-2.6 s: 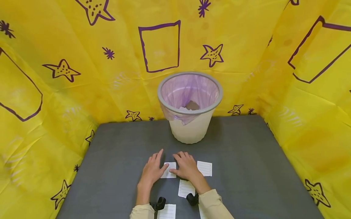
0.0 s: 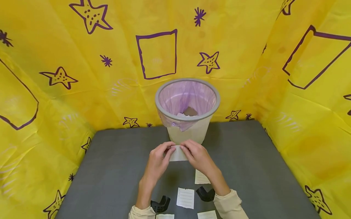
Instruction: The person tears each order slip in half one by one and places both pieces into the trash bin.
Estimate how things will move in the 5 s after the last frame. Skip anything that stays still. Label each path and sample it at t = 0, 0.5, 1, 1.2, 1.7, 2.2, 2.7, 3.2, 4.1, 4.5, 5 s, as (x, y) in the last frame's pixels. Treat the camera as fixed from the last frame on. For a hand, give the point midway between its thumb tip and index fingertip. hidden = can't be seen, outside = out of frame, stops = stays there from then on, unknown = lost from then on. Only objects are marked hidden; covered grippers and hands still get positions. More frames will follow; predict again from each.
white paper order slip: (178, 153) (180, 156) (182, 157) (182, 156) (182, 155) (177, 151) (176, 160) (156, 159) (148, 158) (146, 142) (139, 118)
white half of an order slip: hidden hidden hidden hidden hidden (189, 150) (194, 150) (210, 150) (218, 150) (221, 140) (230, 118)
left hand: (173, 150) (177, 150) (178, 149) (177, 147) (175, 146) (174, 148) (175, 151) (154, 151) (146, 152) (143, 137) (137, 111)
right hand: (178, 150) (179, 150) (181, 149) (182, 147) (183, 146) (189, 140) (194, 141) (210, 143) (217, 145) (219, 135) (228, 111)

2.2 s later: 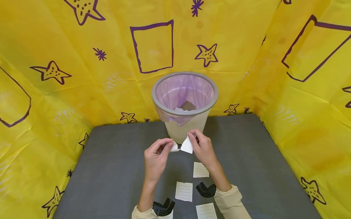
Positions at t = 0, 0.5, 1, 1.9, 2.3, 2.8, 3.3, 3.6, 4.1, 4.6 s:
white paper order slip: (174, 147) (173, 156) (154, 155) (146, 153) (143, 138) (136, 114) (140, 95) (163, 92) (177, 91) hidden
white half of an order slip: (187, 145) (192, 145) (208, 145) (216, 145) (219, 135) (229, 112) (226, 96) (206, 93) (193, 93) hidden
left hand: (171, 144) (173, 147) (151, 147) (144, 148) (141, 132) (134, 106) (140, 87) (162, 82) (178, 82) (177, 77)
right hand: (186, 136) (192, 136) (208, 138) (216, 140) (217, 130) (226, 106) (223, 88) (204, 84) (191, 84) (190, 81)

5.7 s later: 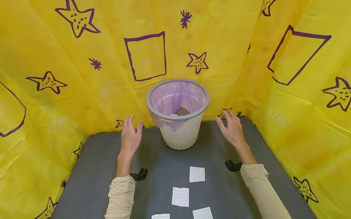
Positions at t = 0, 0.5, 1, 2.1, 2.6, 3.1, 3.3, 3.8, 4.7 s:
left hand: (134, 117) (142, 132) (145, 142) unknown
right hand: (218, 113) (212, 130) (214, 137) (212, 148) (207, 152) (195, 157) (191, 160) (183, 172) (179, 195)

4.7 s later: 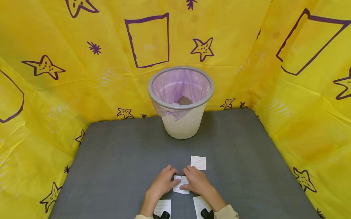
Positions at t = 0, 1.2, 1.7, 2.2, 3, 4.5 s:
white lined order slip: (181, 184) (183, 166) (184, 164) (185, 159) (178, 159) (152, 156)
white half of a lined order slip: hidden hidden hidden hidden (193, 155) (217, 152)
left hand: (177, 180) (179, 162) (180, 159) (180, 155) (174, 154) (146, 152)
right hand: (180, 184) (181, 161) (182, 158) (184, 153) (192, 148) (217, 146)

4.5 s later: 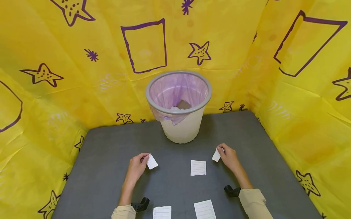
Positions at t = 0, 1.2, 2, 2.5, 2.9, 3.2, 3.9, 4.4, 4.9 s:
white lined order slip: (151, 161) (136, 115) (142, 99) (167, 90) (172, 101) hidden hidden hidden hidden
white half of a lined order slip: (217, 155) (221, 110) (216, 95) (192, 90) (188, 100) hidden hidden hidden hidden
left hand: (146, 157) (130, 109) (138, 91) (163, 83) (168, 83) (166, 78) (143, 85) (132, 114) (145, 129)
right hand: (216, 150) (221, 102) (214, 87) (189, 83) (183, 84) (183, 80) (206, 88) (214, 108) (213, 126)

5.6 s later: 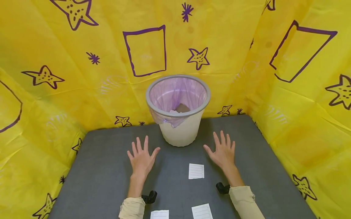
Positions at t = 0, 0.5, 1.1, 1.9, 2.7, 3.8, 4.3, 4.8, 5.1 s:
white lined order slip: (196, 171) (196, 171) (196, 171) (196, 171) (194, 170) (184, 166) (182, 162) (182, 159) (183, 157)
left hand: (152, 143) (162, 148) (163, 150) (173, 154) (191, 164) (181, 162) (180, 158) (180, 155) (180, 153)
right hand: (207, 140) (196, 145) (197, 147) (198, 159) (193, 172) (185, 164) (182, 159) (181, 155) (182, 152)

